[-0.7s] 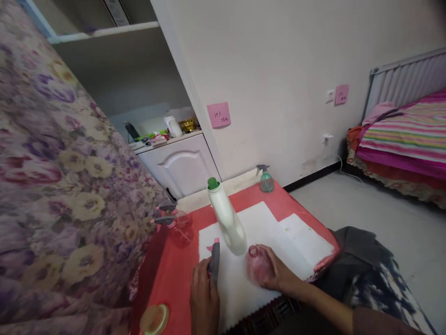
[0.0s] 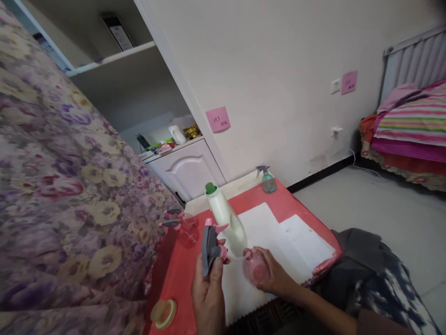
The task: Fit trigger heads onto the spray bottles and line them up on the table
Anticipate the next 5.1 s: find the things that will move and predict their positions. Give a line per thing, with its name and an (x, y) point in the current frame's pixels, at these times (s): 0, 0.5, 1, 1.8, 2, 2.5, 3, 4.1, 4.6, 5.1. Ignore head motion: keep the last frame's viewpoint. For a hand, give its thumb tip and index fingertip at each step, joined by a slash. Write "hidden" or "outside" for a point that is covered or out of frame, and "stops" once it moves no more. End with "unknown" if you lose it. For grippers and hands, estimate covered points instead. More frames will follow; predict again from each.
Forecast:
grey and pink trigger head: (210, 248) (239, 247) (239, 245) stops
left hand: (218, 257)/(217, 245) (247, 252)/(243, 245) (249, 251)/(246, 248) (251, 251)/(247, 246) (250, 254)/(245, 246) (247, 258)/(242, 244) (246, 245)/(247, 245) (247, 245)/(248, 248) stops
right hand: (260, 282)/(256, 248) (259, 283)/(255, 248) (259, 284)/(254, 247) (260, 272)/(254, 241) (253, 256)/(245, 242) (252, 256)/(245, 253) (249, 255)/(249, 252) (246, 255)/(245, 251) (245, 254)/(247, 248) (246, 257)/(246, 247)

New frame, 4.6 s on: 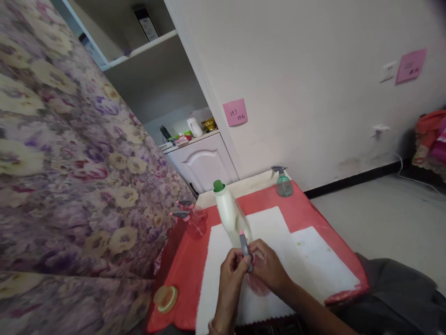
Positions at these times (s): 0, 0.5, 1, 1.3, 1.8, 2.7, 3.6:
left hand: (250, 256)/(249, 259) (249, 255)/(249, 258) (249, 255)/(248, 257) (249, 255)/(249, 257) (249, 255)/(248, 257) (255, 276)/(253, 259) (268, 291)/(254, 260)
right hand: (245, 263)/(249, 257) (246, 266)/(248, 255) (247, 264)/(246, 257) (246, 266)/(246, 255) (247, 262)/(248, 259) (270, 276)/(265, 264) (271, 276)/(265, 263)

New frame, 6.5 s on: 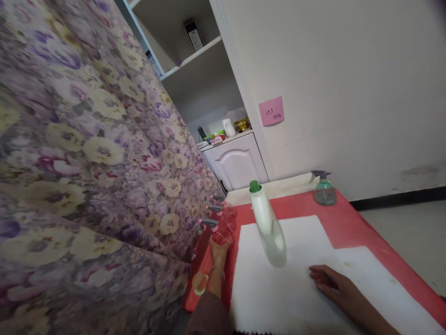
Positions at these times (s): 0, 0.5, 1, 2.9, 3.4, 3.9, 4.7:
clear green spray bottle: (325, 194) (325, 194) (325, 194) (323, 188) (343, 181) (331, 243) (313, 276)
grey and mint trigger head: (321, 175) (321, 175) (321, 175) (319, 170) (345, 158) (327, 209) (302, 247)
right hand: (316, 282)/(309, 273) (317, 283)/(309, 271) (321, 290)/(309, 277) (321, 196)/(323, 180) (337, 187)/(345, 173) (330, 256)/(333, 226) (328, 302)/(322, 261)

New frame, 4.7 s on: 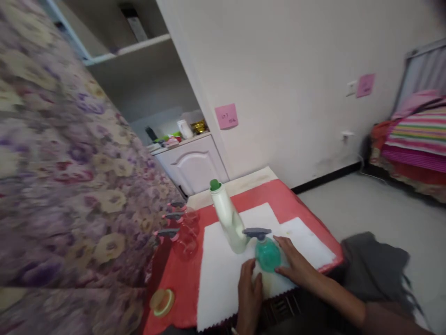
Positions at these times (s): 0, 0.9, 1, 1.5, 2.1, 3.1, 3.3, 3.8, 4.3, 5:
dark grey cloth: (373, 265) (390, 281) (392, 280) (398, 284) (403, 277) (415, 312) (410, 307) (409, 295) (401, 292) (418, 321)
left hand: (259, 275)/(257, 263) (376, 334)/(390, 326) outside/(394, 333) outside (356, 315)/(383, 309) (361, 324)/(357, 298) (360, 321)/(363, 312) (376, 321)/(382, 298) (361, 334)/(366, 322) outside/(373, 317)
right hand: (279, 271)/(273, 240) (402, 257)/(417, 276) (401, 253)/(412, 268) (399, 245)/(411, 260) (380, 212)/(393, 219) (380, 223)/(385, 225) (362, 233)/(367, 232) (387, 228)/(379, 223) outside (376, 267)/(363, 261)

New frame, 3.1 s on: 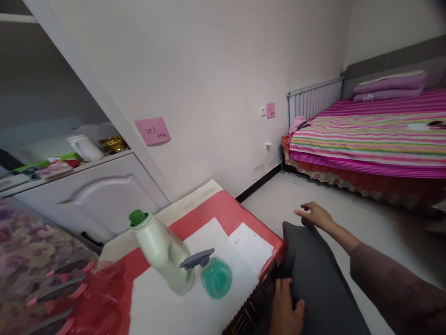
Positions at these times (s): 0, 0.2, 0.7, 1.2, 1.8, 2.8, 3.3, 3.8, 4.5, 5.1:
dark grey cloth: (317, 279) (316, 278) (314, 269) (310, 266) (314, 280) (302, 245) stops
left hand: (300, 308)/(295, 283) (299, 305)/(300, 295) (306, 298)/(306, 274) (302, 318)/(303, 303) (307, 328)/(305, 295) outside outside outside outside outside
right hand: (295, 212)/(299, 212) (288, 224)/(291, 221) (300, 214)/(295, 212) (350, 305)/(346, 294) (298, 250)/(291, 248) (254, 283)/(245, 274) (234, 293)/(228, 264) (237, 289)/(232, 265) (237, 292)/(231, 266) (242, 294)/(228, 262)

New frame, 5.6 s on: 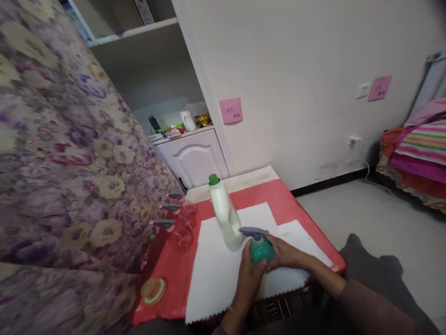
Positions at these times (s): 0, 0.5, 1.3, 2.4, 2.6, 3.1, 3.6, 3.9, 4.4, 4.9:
clear green spray bottle: (262, 252) (262, 252) (265, 257) (265, 257) (266, 257) (266, 257) (264, 256) (264, 258) (267, 263) (264, 262)
grey and mint trigger head: (254, 233) (254, 232) (258, 234) (259, 233) (260, 233) (261, 233) (244, 230) (242, 236) (259, 247) (203, 261)
left hand: (264, 260)/(252, 240) (270, 258)/(258, 239) (262, 246)/(258, 238) (262, 246)/(254, 239) (264, 247)/(255, 236) (262, 246)/(255, 237) (250, 240)/(240, 229) (251, 244)/(242, 232) (261, 259)/(258, 243) (214, 267)/(207, 248)
right hand: (267, 272)/(254, 237) (261, 271)/(260, 239) (263, 282)/(259, 243) stops

